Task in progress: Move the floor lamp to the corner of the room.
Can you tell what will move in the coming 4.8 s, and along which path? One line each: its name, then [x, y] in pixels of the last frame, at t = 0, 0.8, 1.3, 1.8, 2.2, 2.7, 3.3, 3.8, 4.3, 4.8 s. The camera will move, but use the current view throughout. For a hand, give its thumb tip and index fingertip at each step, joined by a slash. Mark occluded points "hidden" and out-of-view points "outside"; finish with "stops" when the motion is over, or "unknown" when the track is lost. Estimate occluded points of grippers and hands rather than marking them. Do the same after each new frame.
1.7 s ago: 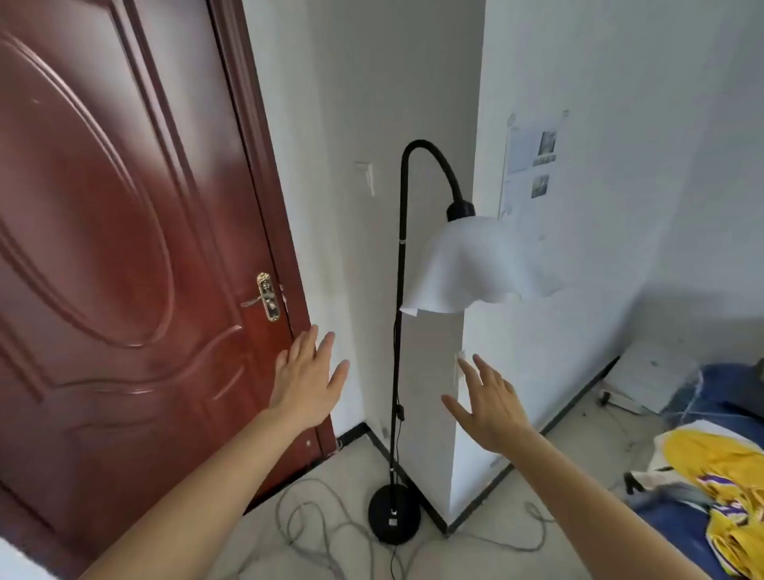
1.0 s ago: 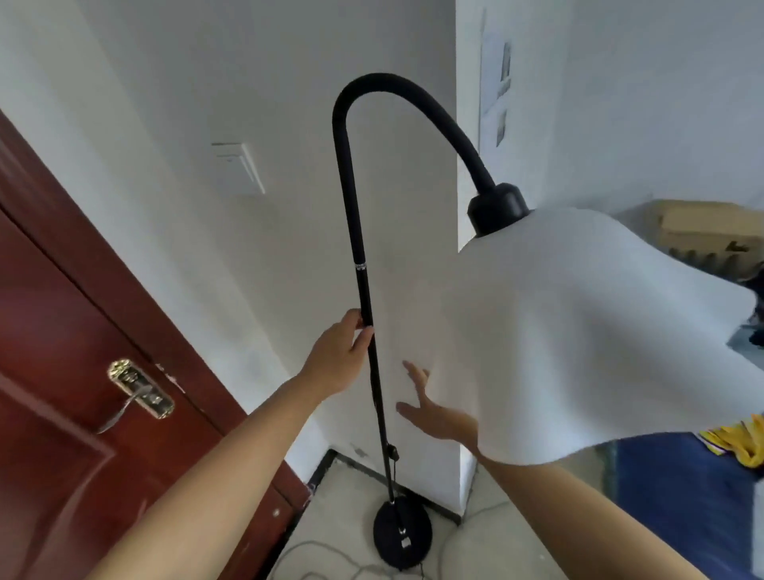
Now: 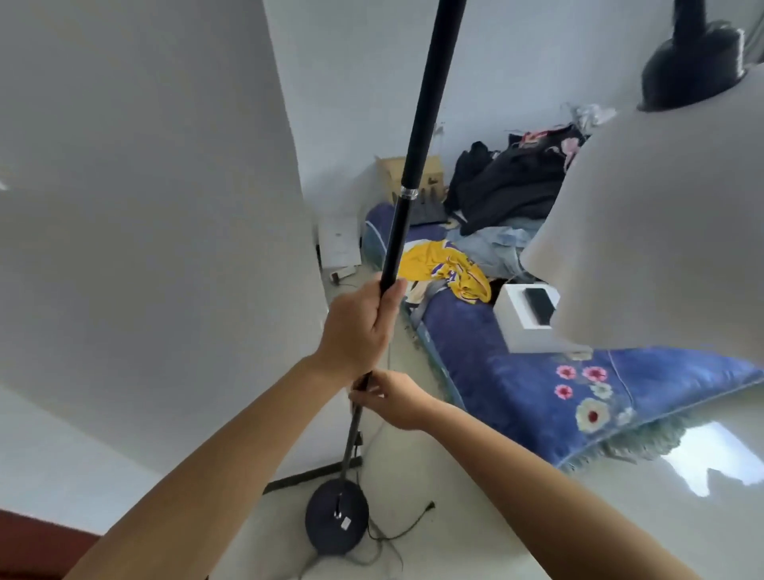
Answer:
black floor lamp with white shade: [393, 261] outside outside outside outside outside outside outside outside outside
black lamp power cord: [380, 536] outside outside outside outside outside outside outside outside outside
left hand: [397, 278]/[390, 310] outside outside outside outside outside outside outside outside outside
right hand: [350, 396]/[353, 393] outside outside outside outside outside outside outside outside outside

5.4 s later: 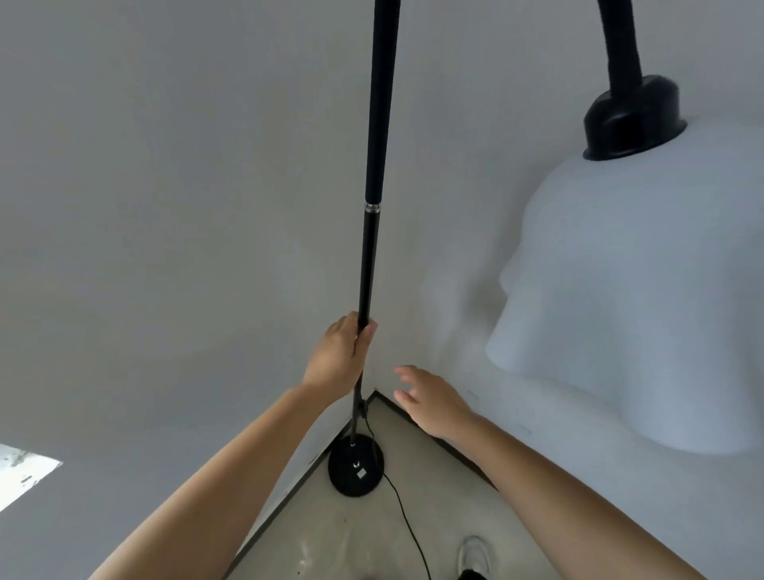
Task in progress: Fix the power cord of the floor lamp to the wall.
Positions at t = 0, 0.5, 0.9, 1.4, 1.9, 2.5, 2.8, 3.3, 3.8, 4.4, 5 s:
black floor lamp with white shade: [364, 299] [360, 332] [365, 350] stops
black lamp power cord: [398, 496] [398, 496] [386, 437] [378, 393] [422, 416] [478, 429] [488, 429] [500, 461] [500, 473] [486, 477] [484, 442]
left hand: [369, 322]/[369, 336] [359, 371]/[356, 375] [354, 406]/[358, 417] [363, 376]/[368, 388] [378, 377]/[384, 382] [425, 379]/[430, 383] [437, 383]/[445, 387] [461, 416]/[463, 419] [435, 428]/[443, 432] [486, 485]/[472, 494] [463, 430]/[456, 436]
right hand: [396, 390]/[396, 366] [441, 424]/[437, 401] [401, 453]/[393, 422] [379, 455]/[405, 465] [449, 493]/[465, 504] [568, 535]/[560, 526] [583, 550]/[567, 532] [560, 550]/[575, 579] [571, 565]/outside [556, 507]/[565, 547] [570, 538]/[581, 565]

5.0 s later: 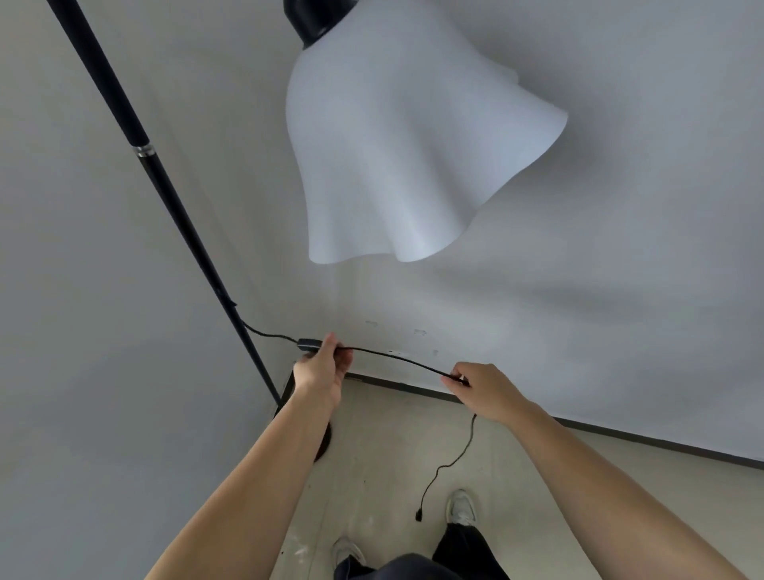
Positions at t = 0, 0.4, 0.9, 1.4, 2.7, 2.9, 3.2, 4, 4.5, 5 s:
black lamp power cord: [394, 356] [410, 351] [412, 355] [404, 353] [336, 350] [343, 351] [345, 346] [347, 335] stops
left hand: [337, 336]/[336, 344] [379, 334]/[388, 342] [387, 342]/[387, 339] [413, 354]/[415, 352] [351, 349]/[354, 350] [361, 349]/[364, 351] [363, 341]/[365, 342] [358, 323]/[362, 325] [358, 325]/[362, 327] [371, 330]/[380, 337]
right hand: [443, 378]/[456, 393] [430, 361]/[454, 385] [449, 369]/[459, 385] [444, 366]/[445, 378] [392, 370]/[391, 374] [389, 360]/[388, 366] [384, 351]/[383, 355] [376, 325]/[375, 320] [386, 340]/[384, 344] [405, 343]/[405, 346]

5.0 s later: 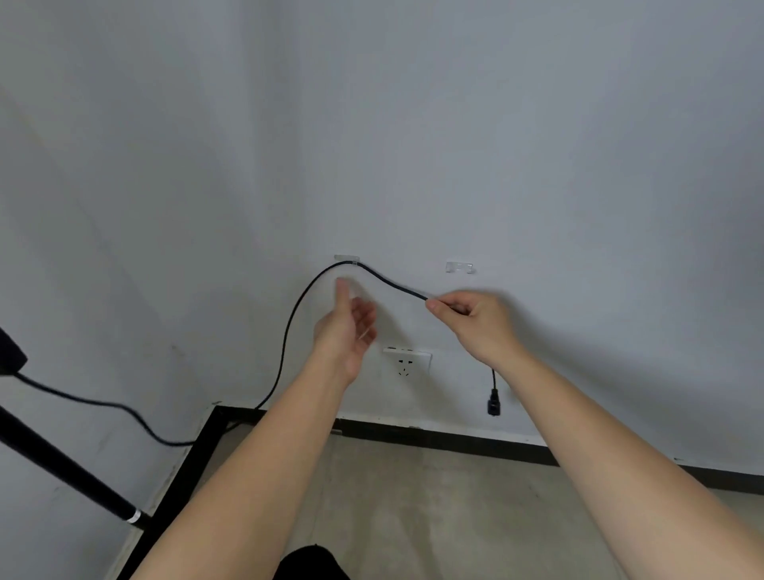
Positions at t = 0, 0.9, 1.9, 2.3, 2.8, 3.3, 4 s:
black lamp power cord: [304, 291] [312, 278] [320, 283] [330, 283] [335, 280] [333, 279] [325, 283]
left hand: [348, 281]/[370, 302] [393, 283]/[396, 284] [434, 271]/[435, 269] [434, 286]/[450, 259] [490, 327]/[486, 324] [477, 320]/[477, 324] [455, 336]/[457, 336]
right hand: [428, 301]/[428, 308] [476, 266]/[474, 269] [483, 296]/[478, 292] [484, 331]/[481, 325] [488, 358]/[482, 361] [494, 347]/[493, 347] [478, 349]/[471, 354]

